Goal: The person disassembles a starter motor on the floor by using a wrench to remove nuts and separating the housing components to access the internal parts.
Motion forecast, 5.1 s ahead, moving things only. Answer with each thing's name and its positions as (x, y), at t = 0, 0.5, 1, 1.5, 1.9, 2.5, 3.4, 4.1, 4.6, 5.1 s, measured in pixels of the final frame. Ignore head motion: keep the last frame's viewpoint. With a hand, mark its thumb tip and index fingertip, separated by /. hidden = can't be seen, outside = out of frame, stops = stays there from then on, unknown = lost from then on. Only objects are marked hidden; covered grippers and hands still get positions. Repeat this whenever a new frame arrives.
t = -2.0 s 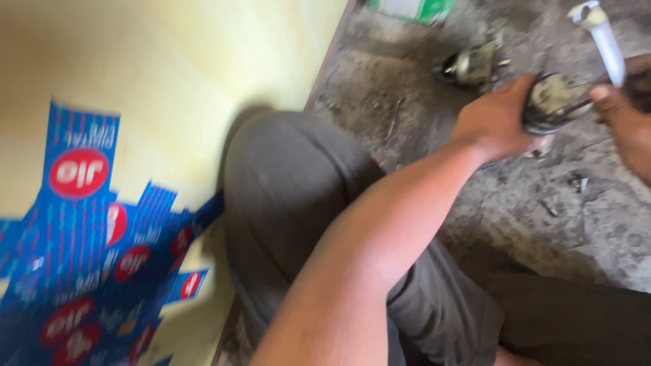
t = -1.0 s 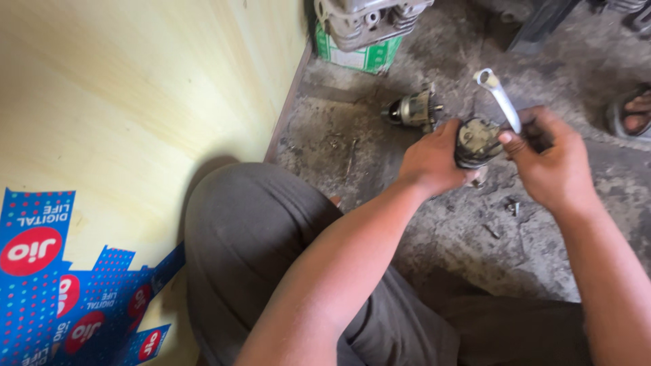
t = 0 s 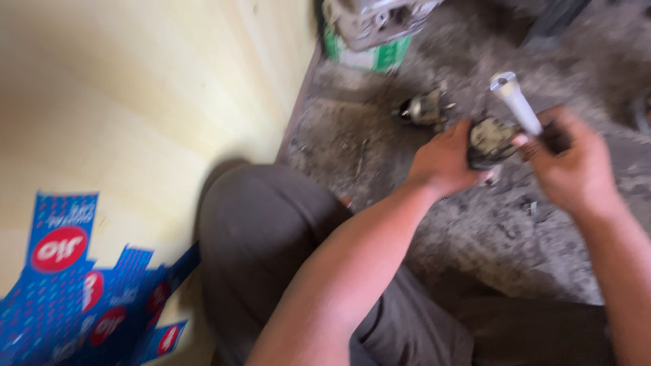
silver ring wrench: (532, 124) (537, 122) (532, 129) (539, 129) (536, 127) (540, 124) (539, 133) (537, 137) (550, 140) (548, 142)
slim metal tube socket: (508, 150) (510, 146) (506, 147) (511, 148) (508, 145) (509, 140) (493, 112) (488, 117) (496, 120) (494, 120)
left hand: (493, 175)/(472, 125) (491, 176)/(473, 126) (494, 177)/(476, 126) (503, 176)/(486, 111) (500, 172)/(497, 105) (505, 163)/(515, 120) (491, 119)/(491, 106) (489, 120)/(489, 93) (492, 124)/(496, 95) (493, 126)/(497, 99)
right hand: (517, 142)/(532, 138) (521, 134)/(537, 136) (518, 139)/(528, 135) (521, 137)/(534, 135) (521, 135)/(536, 135) (525, 127)/(539, 130) (541, 136)/(533, 156) (538, 140)/(542, 164) (547, 139)/(554, 162) (545, 140)/(554, 168)

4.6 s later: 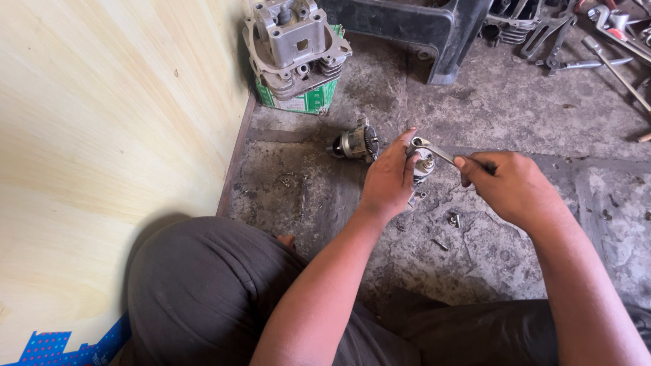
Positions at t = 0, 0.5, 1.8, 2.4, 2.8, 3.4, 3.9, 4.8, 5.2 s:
black starter motor body with silver end cap: (419, 170) (419, 170) (417, 169) (438, 175) (453, 176) (566, 310) (540, 296) (429, 148) (433, 153)
silver ring wrench: (459, 164) (459, 165) (460, 169) (505, 170) (536, 168) (615, 186) (549, 162) (495, 168) (495, 170)
slim metal tube socket: (413, 150) (413, 151) (415, 152) (449, 155) (471, 155) (634, 221) (540, 150) (445, 148) (445, 151)
left hand: (412, 154)/(411, 128) (413, 155)/(412, 132) (434, 187)/(410, 148) (440, 201)/(421, 153) (448, 200)/(440, 145) (529, 316)/(588, 295) (536, 321)/(583, 279) (436, 163)/(418, 121) (436, 177)/(430, 133)
right hand: (455, 164)/(467, 182) (455, 164)/(469, 188) (455, 168)/(471, 192) (501, 170)/(512, 188) (534, 168)/(536, 180) (650, 195)/(582, 195) (567, 159)/(536, 181) (486, 168)/(488, 185) (490, 172)/(492, 198)

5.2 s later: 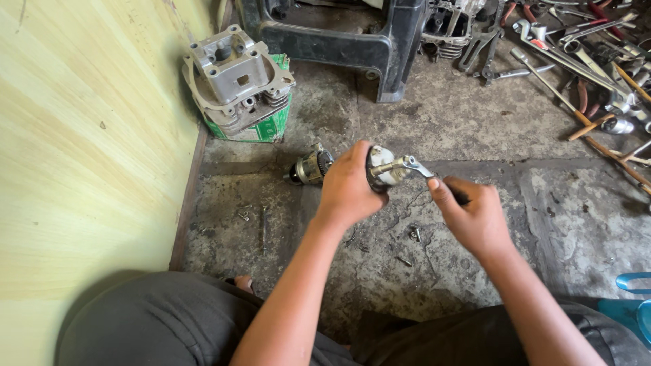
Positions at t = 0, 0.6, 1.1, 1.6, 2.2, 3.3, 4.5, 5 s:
black starter motor body with silver end cap: (378, 171) (461, 291) (438, 224) (384, 199) (377, 181) (383, 186) stops
silver ring wrench: (436, 183) (579, 205) (486, 167) (457, 201) (439, 202) (477, 228) hidden (478, 225)
slim metal tube socket: (390, 167) (512, 214) (450, 154) (420, 198) (420, 179) (461, 172) (426, 181) (409, 176)
left hand: (384, 193)/(373, 151) (439, 306)/(498, 261) (441, 263)/(454, 204) (378, 220)/(375, 174) (389, 195)/(367, 159) (397, 201)/(375, 168) (393, 202)/(374, 170) (397, 197)/(372, 175)
right hand: (433, 184)/(440, 208) (575, 206)/(542, 204) (485, 161)/(484, 186) (437, 204)/(437, 187) (428, 180)/(425, 172) (451, 175)/(447, 162) (420, 189)/(417, 179) (406, 178)/(416, 170)

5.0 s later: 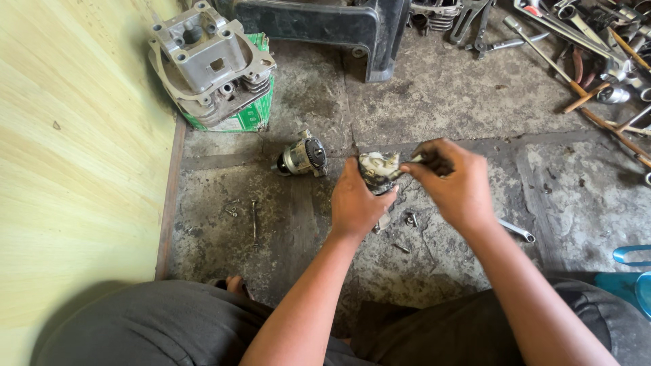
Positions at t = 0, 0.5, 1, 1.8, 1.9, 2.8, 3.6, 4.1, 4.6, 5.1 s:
black starter motor body with silver end cap: (377, 177) (388, 183) (402, 186) (401, 188) (402, 187) (385, 177) (384, 176) (381, 180) (385, 180) (396, 185)
slim metal tube socket: (409, 166) (398, 170) (413, 178) (415, 179) (413, 181) (383, 284) (400, 233) (431, 188) (410, 172) (408, 173)
left hand: (395, 188)/(368, 166) (405, 189)/(369, 161) (413, 196)/(387, 165) (410, 195)/(387, 163) (410, 195)/(387, 164) (406, 185)/(373, 164) (403, 187)/(370, 162) (401, 189)/(370, 168) (400, 193)/(370, 168) (406, 199)/(377, 161)
right hand: (406, 167)/(416, 159) (402, 165)/(409, 158) (418, 168)/(426, 166) (410, 175)/(424, 169) (414, 171)/(427, 171) (416, 238)/(417, 228) (412, 232)/(401, 222) (443, 166)/(423, 174) (417, 166)/(422, 161) (412, 168)/(419, 163)

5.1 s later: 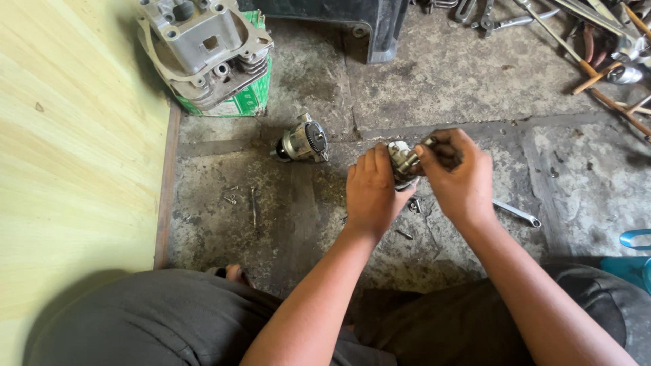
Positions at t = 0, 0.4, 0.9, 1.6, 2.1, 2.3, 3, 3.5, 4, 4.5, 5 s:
black starter motor body with silver end cap: (402, 169) (407, 170) (403, 168) (411, 168) (417, 170) (411, 168) (413, 168) (395, 165) (404, 162) (408, 169) (411, 169)
left hand: (413, 183)/(383, 144) (413, 183)/(387, 144) (415, 180)/(385, 142) (416, 184)/(392, 141) (419, 189)/(402, 144) (416, 181)/(391, 143) (415, 185)/(394, 143) (412, 176)/(384, 144) (413, 178)/(386, 137) (414, 182)/(393, 144) (414, 190)/(402, 140)
right hand: (420, 150)/(427, 145) (419, 148)/(432, 147) (437, 167)/(420, 158) (439, 158)/(427, 130) (424, 153)/(431, 141) (428, 151)/(431, 145) (426, 151)/(429, 136) (417, 159)/(414, 146) (418, 147)/(421, 141) (418, 158)/(418, 152) (440, 167)/(433, 161)

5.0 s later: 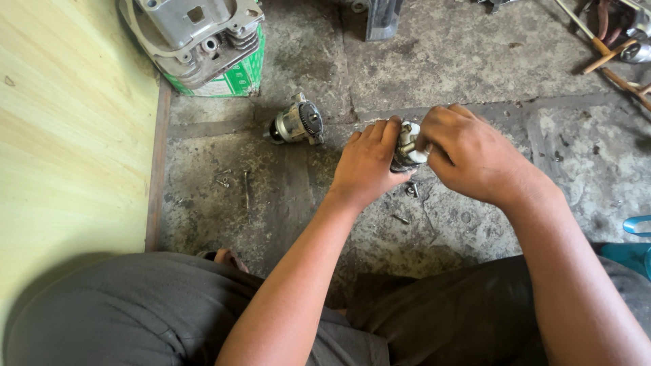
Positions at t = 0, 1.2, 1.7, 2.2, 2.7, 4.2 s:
left hand: (409, 173)/(397, 120) (408, 169)/(392, 119) (408, 171)/(398, 121) (408, 161)/(394, 119) (406, 168)/(393, 117) (408, 159)/(388, 116)
right hand: (436, 148)/(429, 142) (420, 132)/(426, 126) (424, 136)/(424, 117) (433, 143)/(417, 122) (435, 124)/(439, 82) (427, 129)/(422, 113)

